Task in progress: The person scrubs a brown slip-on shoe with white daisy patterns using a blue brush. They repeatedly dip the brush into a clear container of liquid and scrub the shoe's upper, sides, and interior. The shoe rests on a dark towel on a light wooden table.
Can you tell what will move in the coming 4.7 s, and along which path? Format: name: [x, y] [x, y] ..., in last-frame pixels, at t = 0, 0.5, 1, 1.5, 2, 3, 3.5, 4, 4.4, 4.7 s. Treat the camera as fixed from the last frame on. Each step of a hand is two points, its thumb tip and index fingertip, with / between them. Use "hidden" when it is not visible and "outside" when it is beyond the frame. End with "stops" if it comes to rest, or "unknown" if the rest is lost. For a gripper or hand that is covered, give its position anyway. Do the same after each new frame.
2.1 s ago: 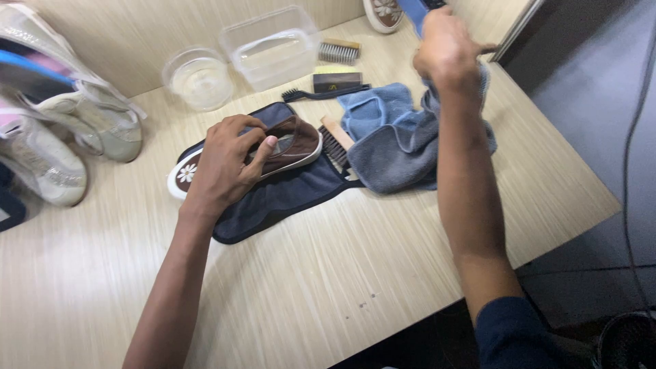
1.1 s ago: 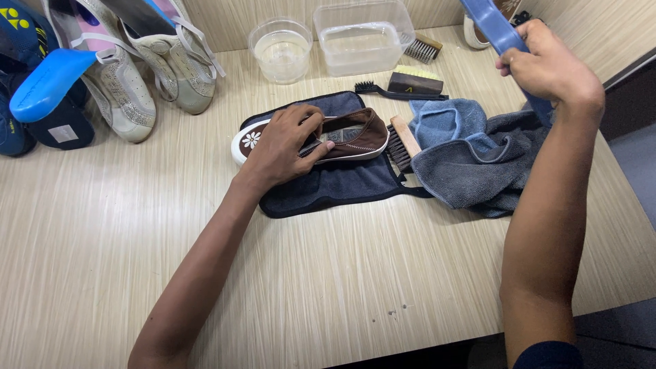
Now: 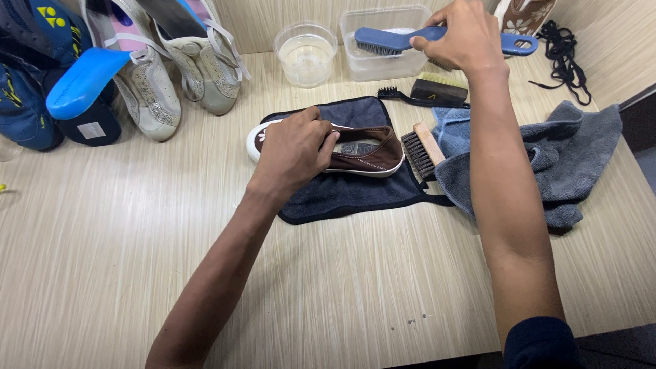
blue long-handled brush: [443, 40] [463, 54] [408, 126] [377, 128] [393, 129] [390, 133] [403, 131] [409, 117] [396, 117] [396, 118]
brown slip-on shoe with white daisies: [328, 149] [328, 147] [328, 147] [330, 146] [343, 146] [351, 150] [353, 147] [354, 144] stops
left hand: [338, 133]/[323, 140] [328, 127]/[337, 126] [335, 126]/[341, 112] [312, 175]/[298, 112] [319, 174]/[320, 118] [330, 180]/[332, 121] [335, 177]/[330, 117] stops
right hand: [412, 38]/[430, 33] [424, 50]/[457, 50] [347, 118]/[376, 130] [348, 140]/[332, 132] [373, 142]/[351, 142] [351, 143]/[335, 150] [388, 145]/[372, 134] [412, 127]/[394, 107] [388, 131]/[373, 114] [402, 126]/[392, 111]

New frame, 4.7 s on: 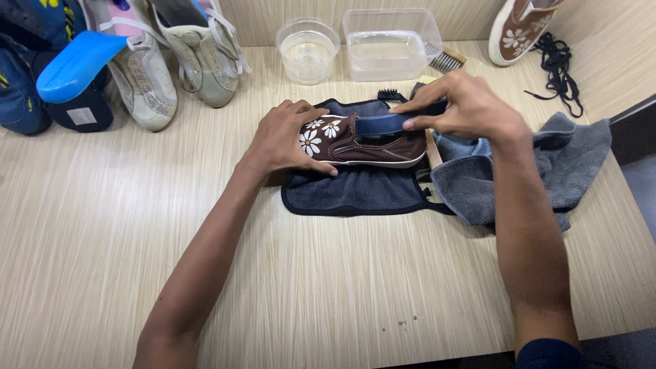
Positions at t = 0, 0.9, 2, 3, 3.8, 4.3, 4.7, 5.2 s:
blue long-handled brush: [398, 121] [406, 112] [401, 116] [413, 107] [408, 107] [406, 108] [405, 116] [420, 120]
left hand: [334, 178]/[329, 113] [340, 177]/[330, 110] [339, 173]/[337, 119] [341, 169]/[340, 112] [340, 173]/[341, 106] [339, 173]/[342, 114] [332, 176]/[331, 104] [332, 174]/[330, 107]
right hand: [404, 130]/[394, 114] [389, 103]/[410, 113] [377, 99]/[399, 106] [416, 78]/[423, 100] [411, 83]/[421, 109] [407, 90]/[429, 108] [398, 96]/[418, 122] [416, 104]/[426, 128]

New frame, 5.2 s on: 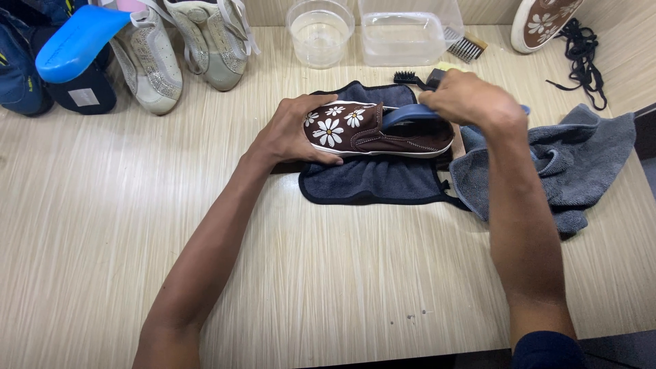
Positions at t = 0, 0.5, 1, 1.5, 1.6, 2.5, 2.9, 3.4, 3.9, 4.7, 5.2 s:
blue long-handled brush: [433, 112] [466, 94] [517, 58] [474, 29] [473, 29] [464, 26] [466, 27] [491, 73] [444, 84] [412, 107] [426, 114]
brown slip-on shoe with white daisies: [373, 131] [371, 121] [365, 119] [360, 125] [358, 125] [362, 122] [362, 122] [362, 123] [362, 123] [364, 126] [359, 128]
left hand: [340, 166]/[340, 96] [341, 148]/[338, 98] [339, 151]/[330, 96] [329, 157]/[325, 103] [328, 156]/[324, 102] [329, 152]/[327, 96] [329, 154]/[326, 98] [334, 152]/[327, 99] [331, 152]/[326, 100] [333, 153]/[334, 98] [327, 157]/[329, 101]
right hand: [429, 96]/[438, 120] [484, 61]/[533, 108] [530, 77]/[540, 53] [465, 45]/[474, 15] [463, 44]/[472, 13] [463, 45]/[473, 12] [464, 43]/[475, 10] [525, 80]/[507, 59] [439, 100]/[420, 77] [393, 114]/[377, 100] [423, 124]/[399, 110]

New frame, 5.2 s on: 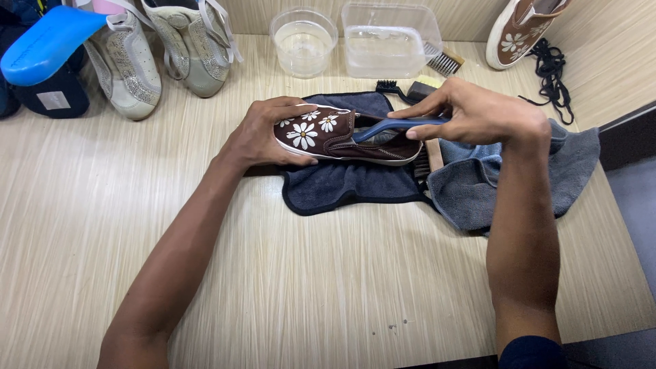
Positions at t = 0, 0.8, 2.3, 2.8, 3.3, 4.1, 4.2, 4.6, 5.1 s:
blue long-handled brush: [412, 124] [397, 128] [395, 130] [397, 126] [415, 116] [406, 115] [404, 117] [418, 106] [427, 102]
brown slip-on shoe with white daisies: [346, 136] [353, 138] [353, 135] [355, 134] [356, 133] stops
left hand: [314, 164]/[317, 109] [319, 168]/[331, 105] [324, 167]/[330, 104] [325, 167]/[332, 105] [330, 168]/[333, 103] [326, 168]/[331, 104] [326, 168]/[331, 104] [333, 167]/[334, 103] [332, 170]/[334, 102]
right hand: [409, 134]/[386, 119] [387, 134]/[371, 123] [384, 136]/[364, 123] [375, 134]/[357, 120] [416, 137]/[390, 109] [397, 133]/[374, 115] [407, 138]/[383, 118] [408, 128]/[406, 80] [440, 114]/[438, 92]

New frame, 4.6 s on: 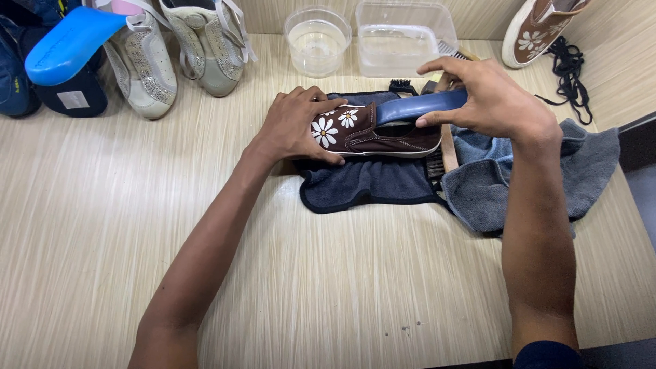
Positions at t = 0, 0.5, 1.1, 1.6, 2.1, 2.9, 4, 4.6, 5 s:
blue long-handled brush: [430, 104] [439, 99] [427, 109] [431, 109] [410, 115] [433, 113] [440, 112] [457, 92] [423, 66]
brown slip-on shoe with white daisies: [370, 131] [371, 131] [370, 131] [370, 131] [369, 131] [371, 132] [372, 132] [373, 130] [376, 115]
left hand: [343, 166]/[344, 100] [342, 168]/[344, 100] [342, 167]/[345, 101] [342, 166]/[345, 101] [340, 166]/[344, 100] [344, 167]/[345, 100] [344, 167]/[347, 101] [347, 167]/[348, 101] [364, 156]/[342, 95]
right hand: [420, 126]/[419, 77] [453, 112]/[450, 89] [414, 122]/[411, 106] [429, 115]/[423, 121] [402, 122]/[399, 122] [431, 132]/[426, 105] [456, 120]/[445, 103] [466, 76]/[470, 49] [426, 47]/[436, 46]

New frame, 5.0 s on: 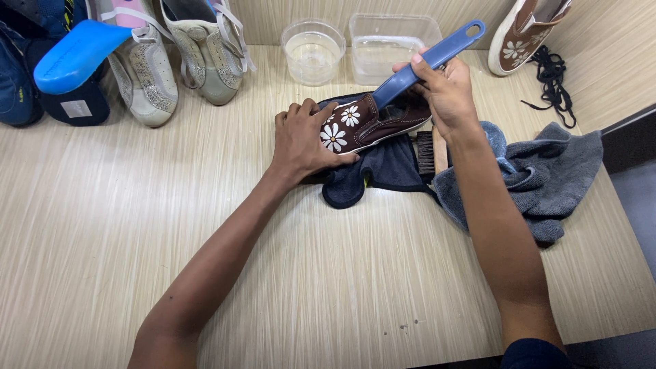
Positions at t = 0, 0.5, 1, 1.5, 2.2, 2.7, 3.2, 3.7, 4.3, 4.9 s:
blue long-handled brush: [412, 74] [421, 78] [404, 85] [404, 87] [402, 92] [401, 89] [418, 79] [401, 84] stops
left hand: [359, 160]/[336, 103] [346, 166]/[336, 104] stops
right hand: [414, 56]/[423, 55] [437, 53]/[438, 62] [408, 69]/[415, 78] [418, 69]/[423, 78] [403, 81]/[405, 85] [404, 73]/[409, 83] [431, 59]/[440, 73] [405, 68]/[410, 79] [407, 75]/[411, 81] [405, 75]/[412, 81]

